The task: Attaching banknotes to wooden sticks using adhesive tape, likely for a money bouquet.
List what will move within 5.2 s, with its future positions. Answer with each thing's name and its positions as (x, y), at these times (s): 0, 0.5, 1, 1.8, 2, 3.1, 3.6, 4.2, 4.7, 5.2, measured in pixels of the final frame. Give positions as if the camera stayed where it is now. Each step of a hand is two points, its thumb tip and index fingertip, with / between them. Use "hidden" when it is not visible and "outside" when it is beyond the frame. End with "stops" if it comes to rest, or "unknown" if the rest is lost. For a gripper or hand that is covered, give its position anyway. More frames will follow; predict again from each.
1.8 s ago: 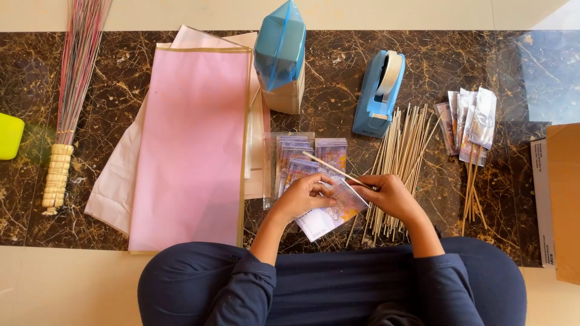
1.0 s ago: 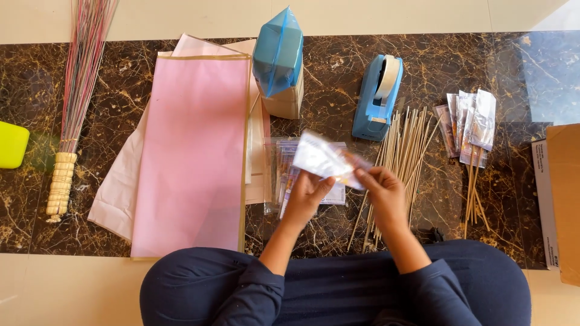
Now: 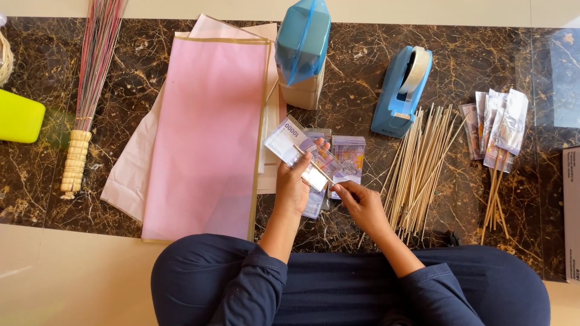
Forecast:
purple banknote in clear sleeve: (304, 154) (312, 157) (297, 151) (290, 147) (297, 147) (321, 157) (356, 180) (364, 190) (367, 192) (389, 178)
thin wooden stick: (333, 184) (335, 184) (334, 184) (322, 177) (324, 180) (328, 193) (347, 207) (353, 211) (355, 212) (369, 205)
left hand: (310, 151)/(309, 135) (320, 155)/(320, 140) (299, 144)/(306, 135) (292, 142)/(297, 129) (302, 143)/(307, 132) (332, 151)/(340, 151) (359, 181)/(366, 174) (366, 193)/(369, 175) (370, 196)/(379, 180) (373, 207)/(377, 198)
right hand: (336, 186)/(332, 191) (337, 186)/(336, 186) (361, 170)/(347, 169) (347, 192)/(345, 186) (390, 150)/(392, 148) (405, 124)/(410, 126) (383, 166)/(381, 163) (372, 169)/(371, 166) (371, 174)/(401, 135) (394, 157)/(425, 123)

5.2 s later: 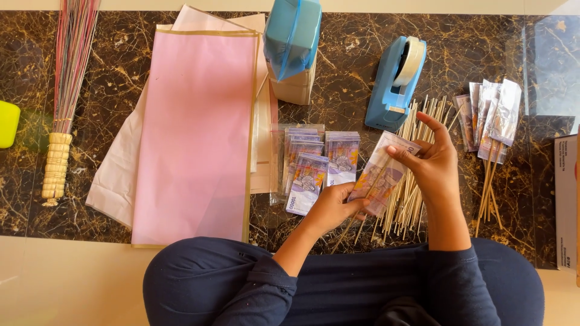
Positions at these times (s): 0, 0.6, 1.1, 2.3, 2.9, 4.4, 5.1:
purple banknote in clear sleeve: (383, 173) (356, 155) (351, 151) (361, 153) (363, 154) (319, 114) (503, 125)
thin wooden stick: (364, 201) (342, 191) (340, 189) (344, 193) (346, 192) (329, 166) (483, 163)
left hand: (368, 204)/(372, 194) (349, 184)/(347, 175) (346, 180)/(344, 172) (354, 183)/(352, 175) (354, 184)/(355, 177) (331, 161)/(327, 155) (309, 176)/(295, 152)
right hand: (389, 152)/(420, 117) (404, 99)/(408, 103) (395, 116)/(398, 119) (368, 172)/(368, 169) (358, 173)/(358, 170) (333, 211)/(333, 199) (404, 181)/(406, 177)

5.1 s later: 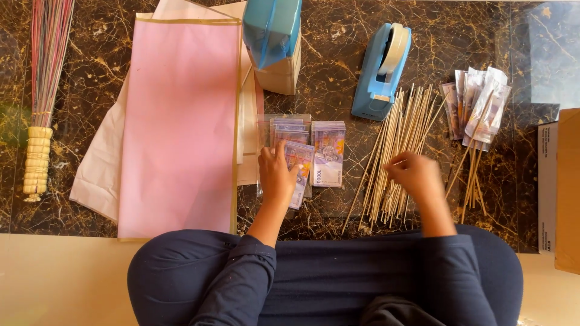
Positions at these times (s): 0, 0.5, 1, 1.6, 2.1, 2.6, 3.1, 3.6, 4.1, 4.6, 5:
purple banknote in clear sleeve: (295, 174) (289, 171) (306, 144) (349, 164) (306, 138) (294, 135) (299, 138) (298, 139) stops
thin wooden stick: (362, 179) (366, 178) (421, 144) (398, 141) (376, 139) (317, 175) (318, 176) (317, 177) (315, 179) (316, 179) (310, 178)
left hand: (297, 167)/(282, 143) (281, 158)/(276, 141) (276, 137)/(271, 134) (303, 148)/(309, 154) (301, 148)/(304, 138) (310, 145)/(302, 127) (312, 148)/(306, 132) (299, 143)/(299, 133) (304, 144)/(301, 134) (308, 144)/(303, 135) (304, 142)/(302, 140)
right hand: (390, 170)/(392, 166) (363, 175)/(375, 170) (417, 161)/(409, 156) (382, 156)/(383, 153) (381, 149)/(368, 151) (323, 177)/(322, 167) (325, 177)/(323, 176) (323, 180)/(324, 176) (320, 183)/(322, 179) (322, 181)/(322, 181) (313, 184)/(315, 180)

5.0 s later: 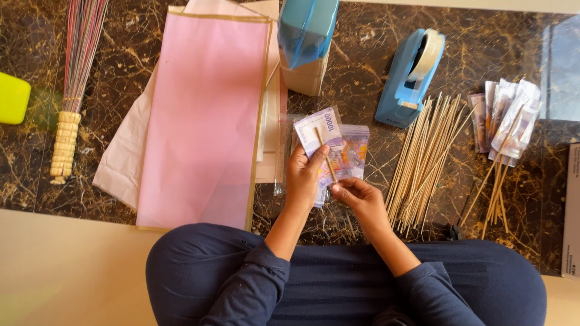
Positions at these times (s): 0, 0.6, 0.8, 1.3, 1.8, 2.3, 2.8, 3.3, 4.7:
purple banknote in clear sleeve: (324, 147) (342, 159) (341, 158) (346, 161) (355, 167) (362, 175) (363, 173) (377, 161) (350, 150)
thin wooden stick: (336, 182) (332, 191) (333, 189) (337, 190) (344, 195) (349, 202) (349, 200) (357, 186) (344, 185)
left hand: (331, 145)/(328, 143) (341, 157)/(343, 147) (339, 156)/(342, 146) (341, 158)/(343, 143) (352, 167)/(355, 151) (361, 175)/(367, 160) (362, 172)/(365, 158) (367, 184)/(368, 177) (352, 172)/(346, 161)
right hand: (333, 187)/(335, 184) (420, 92)/(418, 102) (424, 95)/(425, 102) (407, 111)/(410, 116) (402, 140)/(401, 133) (368, 158)/(375, 123) (367, 151)/(396, 126) (384, 140)/(416, 108) (403, 132)/(405, 131)

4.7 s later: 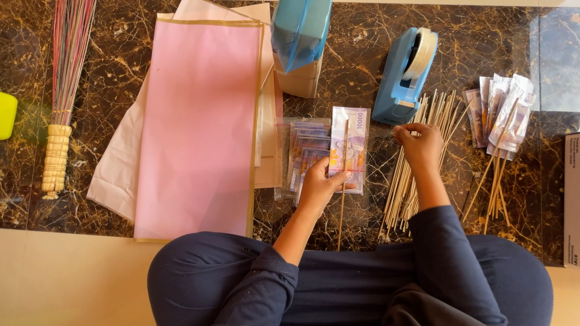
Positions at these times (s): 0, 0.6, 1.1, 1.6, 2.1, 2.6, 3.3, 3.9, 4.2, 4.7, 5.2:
purple banknote in clear sleeve: (348, 149) (359, 148) (361, 149) (365, 147) (395, 132) (457, 81) (545, 137) stops
thin wooden stick: (343, 185) (349, 185) (347, 188) (352, 186) (378, 168) (438, 171) (516, 175) stops
thin wooden stick: hidden hidden hidden hidden hidden hidden hidden hidden hidden (385, 162) (454, 148)
left hand: (351, 173)/(345, 161) (358, 178)/(356, 167) (358, 180)/(360, 175) (363, 177)/(350, 166) (372, 189)/(373, 177) (347, 171)/(344, 161) (323, 171)/(319, 162) (315, 172)/(293, 158) (311, 169)/(294, 158) (307, 163)/(304, 163) (306, 157)/(307, 157)
right hand: (399, 130)/(402, 128) (359, 171)/(368, 146) (353, 167)/(370, 147) (353, 169)/(373, 141) (380, 169)/(398, 145) (394, 202)/(392, 191) (412, 179)/(416, 172) (411, 171)/(413, 174) (411, 169)/(412, 169) (391, 167)/(387, 163) (454, 162)/(451, 156)

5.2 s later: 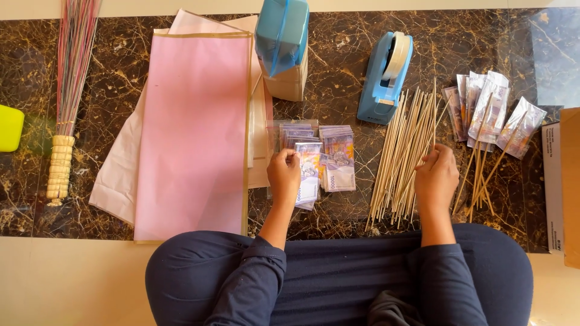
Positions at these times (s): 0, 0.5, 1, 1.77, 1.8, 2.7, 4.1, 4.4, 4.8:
purple banknote in clear sleeve: (307, 173) (316, 166) (316, 166) (317, 165) (318, 165) (310, 157) (282, 141) stops
thin wooden stick: (434, 140) (432, 154) stops
thin wooden stick: hidden hidden hidden (398, 156) (398, 157) (355, 162) (327, 172) (323, 176) (323, 179)
left hand: (296, 156)/(296, 155) (298, 145)/(300, 144) (314, 154)/(304, 142) (315, 152)/(310, 142) (315, 152)/(310, 142) (298, 144)/(303, 143) (272, 128)/(275, 120) (287, 136)/(280, 122) (296, 136)/(286, 123)
right hand: (435, 154)/(432, 148) (395, 169)/(401, 162) (384, 168)/(391, 165) (393, 170)/(397, 166) (393, 170)/(397, 165) (364, 169)/(357, 172) (332, 177)/(328, 174) (325, 181)/(323, 179) (324, 183)/(322, 177)

